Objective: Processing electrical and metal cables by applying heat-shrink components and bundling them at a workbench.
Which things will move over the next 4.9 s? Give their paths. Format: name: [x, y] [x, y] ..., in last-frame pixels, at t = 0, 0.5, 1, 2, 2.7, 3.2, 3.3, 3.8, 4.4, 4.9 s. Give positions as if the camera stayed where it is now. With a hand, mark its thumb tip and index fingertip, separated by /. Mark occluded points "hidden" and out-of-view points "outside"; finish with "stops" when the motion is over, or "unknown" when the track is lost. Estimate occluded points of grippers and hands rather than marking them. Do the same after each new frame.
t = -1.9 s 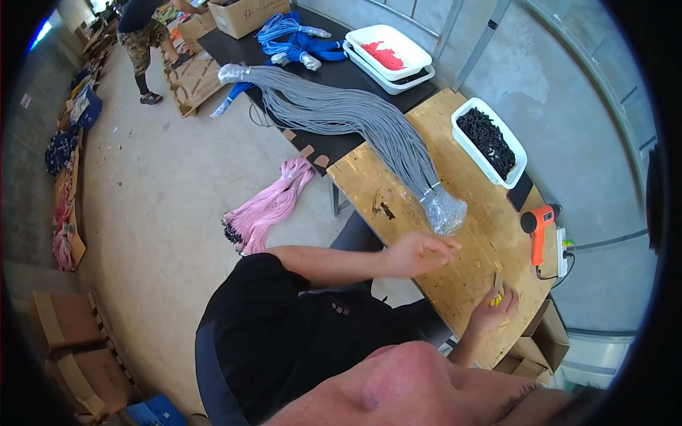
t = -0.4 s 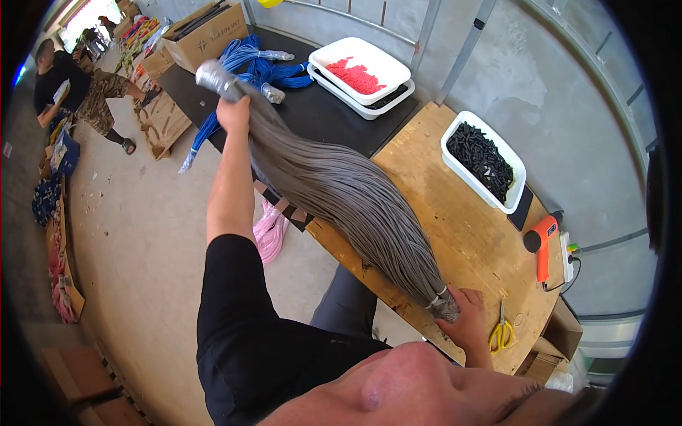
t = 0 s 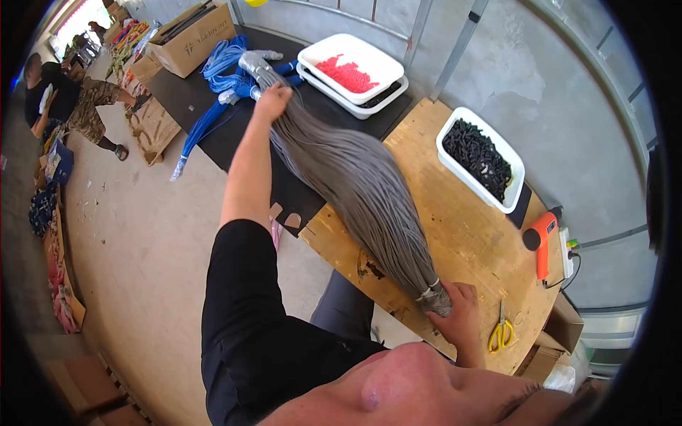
large bundle of gray cables: [357, 181] [380, 184] [393, 211] [387, 205] [383, 201] [372, 186] [379, 186] [373, 185] [374, 191] [379, 187]
clear plastic wrap: [437, 299] [442, 293] [447, 300] [442, 295] [498, 305] [466, 366] [575, 285] [454, 392] [562, 317] [514, 333]
left hand: [293, 92]/[285, 85] [381, 241]/[410, 201] [409, 280]/[439, 262] [411, 282]/[441, 270] [409, 281]/[438, 268] [438, 254]/[462, 229] [427, 268]/[454, 250] [448, 250]/[469, 220] [420, 276]/[450, 259] [434, 264]/[459, 245]
right hand: [431, 315]/[444, 283] [435, 309]/[446, 274] [445, 330]/[478, 294] [500, 261]/[498, 261] [517, 277]/[517, 267] [455, 357]/[450, 351] [547, 268]/[549, 252] [449, 394]/[447, 378] [551, 314]/[557, 290] [499, 329]/[492, 306]

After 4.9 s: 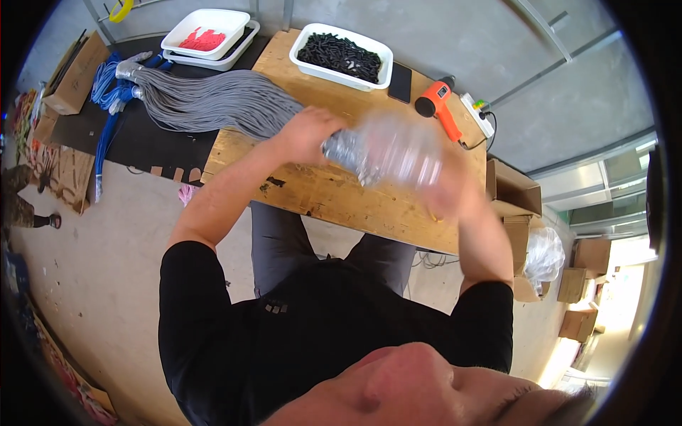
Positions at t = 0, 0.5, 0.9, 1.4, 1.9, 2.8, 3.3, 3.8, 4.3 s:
large bundle of gray cables: [234, 101] [230, 101] [231, 100] [231, 95] [241, 98] [233, 99] [252, 103] [308, 119] [308, 119]
clear plastic wrap: [400, 154] [344, 225] [377, 188] [372, 216] [473, 75] [373, 195] [446, 133] [384, 197] [432, 218]
left hand: [327, 155]/[340, 129] [331, 142]/[344, 103] [330, 148]/[355, 104] [337, 125]/[355, 80] [330, 154]/[356, 118] [336, 136]/[360, 81] [327, 178]/[351, 121] [374, 197]/[377, 180] [430, 239]/[439, 194]
right hand: [400, 173]/[379, 153] [356, 232]/[332, 222] [381, 208]/[374, 201] [378, 238]/[372, 234] [450, 108]/[453, 89] [385, 215]/[381, 206] [440, 159]/[438, 131] [377, 220]/[427, 156] [447, 203]/[458, 171]

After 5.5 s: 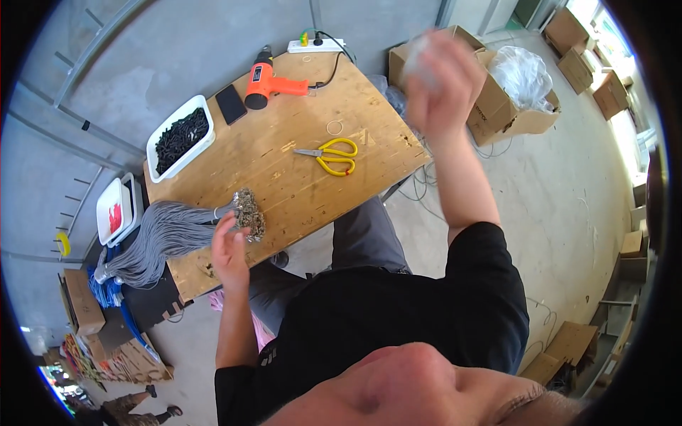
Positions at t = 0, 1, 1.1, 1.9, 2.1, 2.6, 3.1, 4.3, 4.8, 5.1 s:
large bundle of gray cables: [168, 229] [147, 248] [146, 251] [160, 270] [163, 278] [165, 264] [170, 255] stops
small banded bunch of gray cables: hidden hidden hidden hidden hidden [233, 247] [236, 230] [222, 213] [210, 211] [200, 218]
left hand: [239, 236]/[233, 220] [191, 213]/[178, 196] [186, 209]/[175, 195] [184, 251]/[180, 249] [185, 263]/[178, 264] [240, 253]/[229, 237] [239, 237]/[229, 229] [221, 222]/[216, 208] [205, 229]/[194, 214] [238, 203]/[222, 188]
right hand: [408, 68]/[419, 54] [248, 236]/[223, 197] [248, 237]/[222, 199] [264, 238]/[229, 223] [261, 248]/[229, 234] [264, 258]/[235, 222] [276, 253]/[245, 216] [250, 204]/[244, 200] [242, 199]/[241, 193] [239, 192]/[237, 186]

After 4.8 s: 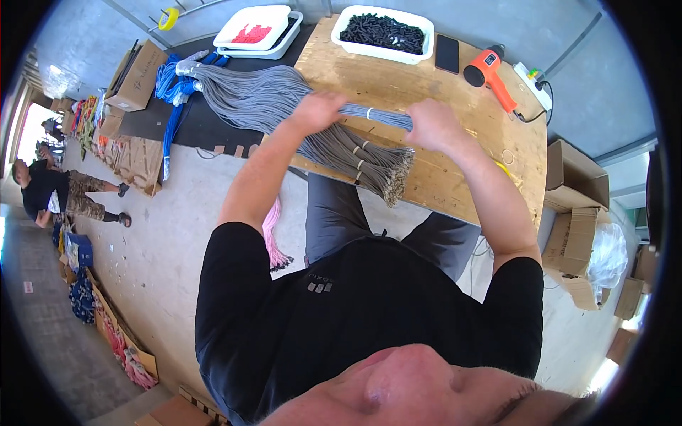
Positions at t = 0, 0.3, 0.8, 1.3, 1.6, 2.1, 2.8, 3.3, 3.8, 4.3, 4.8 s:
small banded bunch of gray cables: [370, 114] [356, 110] [345, 98] [341, 95] [336, 93] [336, 94] [358, 95] [376, 106] stops
left hand: [344, 120]/[348, 101] [401, 133]/[399, 109] [391, 118]/[388, 100] [384, 119]/[383, 97] [344, 102]/[344, 81] [318, 99]/[323, 80] [405, 112]/[404, 103] [403, 105]/[402, 114] [405, 84]/[405, 100] [406, 89]/[410, 101] [408, 92]/[410, 101]
right hand: [411, 135]/[412, 129] [418, 129]/[419, 122] [419, 116]/[421, 108] [422, 115]/[424, 107] [420, 112]/[424, 105] [424, 113]/[427, 106] [421, 112]/[424, 102] [390, 92]/[409, 60] [432, 72]/[433, 69] [412, 90]/[418, 83] [424, 85]/[434, 82]

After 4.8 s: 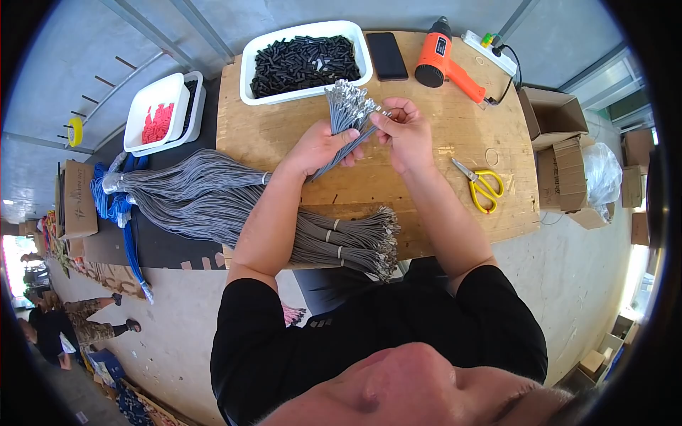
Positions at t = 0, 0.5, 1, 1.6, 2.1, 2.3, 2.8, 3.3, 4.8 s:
small banded bunch of gray cables: [327, 159] [329, 163] [329, 166] [335, 162] [331, 170] [332, 168] [343, 168] [352, 163] [349, 159]
handful of black heat-shrink sleeves: hidden hidden hidden hidden hidden hidden hidden [299, 67] [340, 35]
left hand: [356, 131]/[361, 139] [360, 140]/[367, 146] [361, 142]/[367, 148] [378, 157]/[366, 154] [390, 167]/[381, 160] [388, 166]/[380, 167] [389, 143]/[386, 154] [394, 142]/[391, 151] [393, 138]/[388, 154]
right hand: [373, 115]/[382, 104] [360, 131]/[362, 113] [365, 128]/[372, 110] [352, 140]/[363, 107] [357, 123]/[371, 126] [357, 118]/[374, 124] [314, 80]/[310, 58] [294, 82]/[292, 73] [335, 19]/[322, 26]

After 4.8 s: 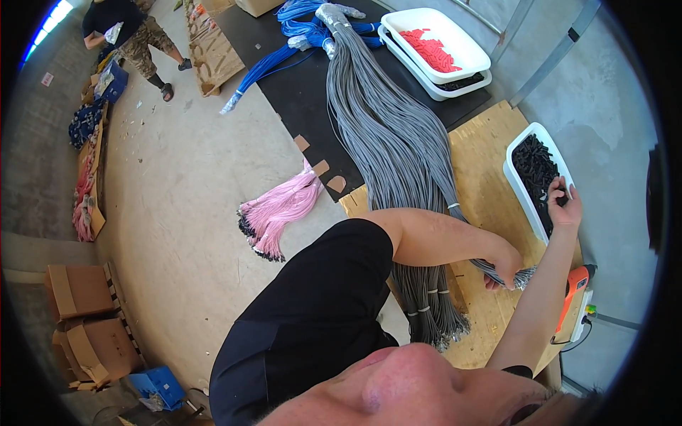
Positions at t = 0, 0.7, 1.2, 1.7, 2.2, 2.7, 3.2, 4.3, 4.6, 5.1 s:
small banded bunch of gray cables: [480, 262] [481, 261] [484, 256] [496, 240] [497, 252] stops
yellow-handled scissors: hidden hidden [497, 370] [517, 368] [528, 379] stops
handful of black heat-shrink sleeves: [562, 197] [580, 291] [560, 306] [539, 319] [517, 330] [530, 297] [531, 300] [526, 296] stops
left hand: [512, 291]/[497, 293] [508, 288]/[495, 285] [507, 275]/[499, 274] [520, 255]/[514, 255] [520, 267]/[520, 265] [516, 277]/[517, 270] [517, 275]/[517, 268] [520, 274]/[517, 270] [521, 273]/[517, 268] [523, 267]/[519, 263]
right hand: [572, 187]/[564, 179] [591, 282]/[586, 277] [490, 369]/[494, 367] [513, 373]/[510, 375] [532, 318]/[526, 312] [531, 283]/[531, 277] [530, 285]/[531, 280] [522, 283]/[524, 280] [521, 282]/[525, 280] [534, 289]/[534, 277]

